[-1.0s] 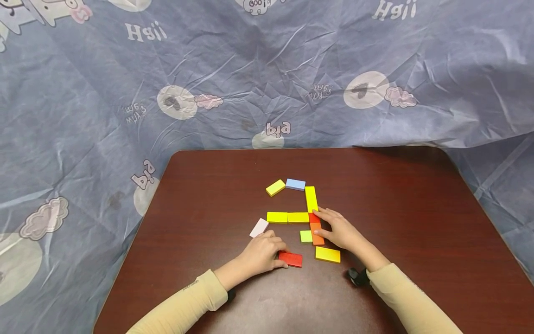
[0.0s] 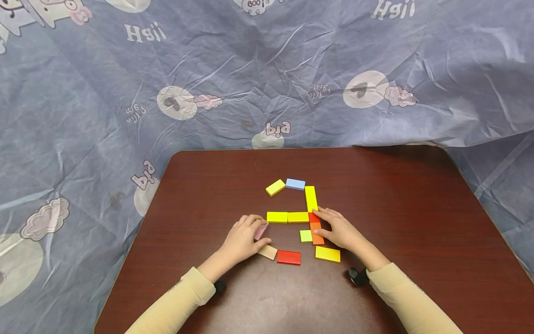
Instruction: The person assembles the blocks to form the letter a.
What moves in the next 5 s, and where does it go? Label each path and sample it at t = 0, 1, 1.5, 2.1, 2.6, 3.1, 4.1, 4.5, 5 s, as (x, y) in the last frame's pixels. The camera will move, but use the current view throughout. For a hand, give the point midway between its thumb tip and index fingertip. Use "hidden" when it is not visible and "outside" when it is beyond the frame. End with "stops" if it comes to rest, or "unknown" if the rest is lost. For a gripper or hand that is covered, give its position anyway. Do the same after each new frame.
right hand: (320, 222) (320, 222) (310, 212) (286, 218) (286, 218) (289, 215) (334, 257) (330, 258) (327, 252)

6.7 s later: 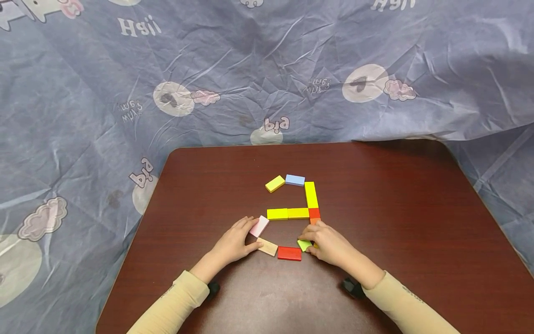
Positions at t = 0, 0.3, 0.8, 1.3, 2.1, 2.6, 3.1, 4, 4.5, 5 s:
right hand: (309, 245) (309, 244) (325, 255) (329, 254) (329, 255) (327, 237) (309, 247) (310, 249) (311, 248) (329, 252)

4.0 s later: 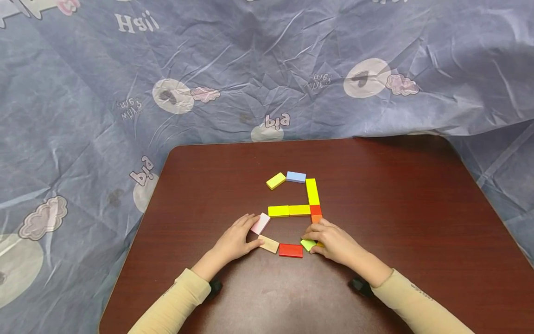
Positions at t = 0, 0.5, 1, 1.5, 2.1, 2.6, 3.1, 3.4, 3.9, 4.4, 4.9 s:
right hand: (312, 247) (312, 246) (331, 249) (333, 251) (327, 214) (321, 212) stops

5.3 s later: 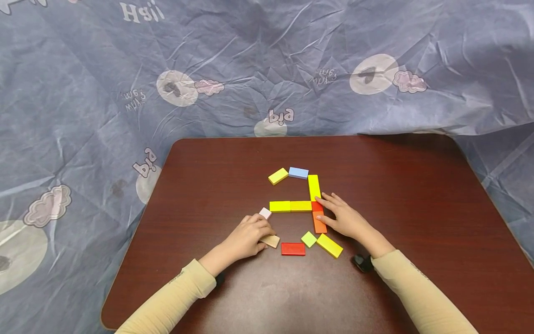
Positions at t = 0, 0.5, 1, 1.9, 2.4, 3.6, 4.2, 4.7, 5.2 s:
left hand: (276, 241) (277, 244) (278, 244) (263, 212) (266, 218) (274, 204) (282, 205) (282, 206) (280, 199)

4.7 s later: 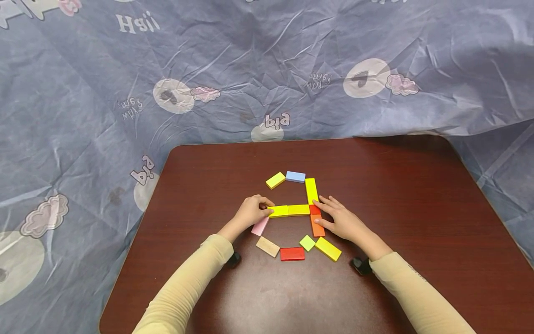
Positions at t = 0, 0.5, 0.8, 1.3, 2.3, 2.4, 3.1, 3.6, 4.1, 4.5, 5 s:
left hand: (279, 209) (277, 202) (274, 204) (271, 226) stops

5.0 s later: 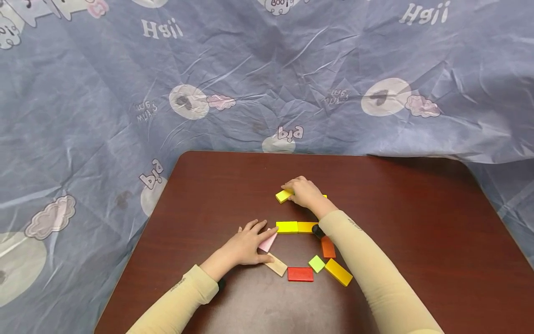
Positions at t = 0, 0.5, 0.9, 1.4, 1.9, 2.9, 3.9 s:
right hand: (291, 192) (291, 193) (291, 193) (301, 185) (315, 188) (326, 188) (331, 199)

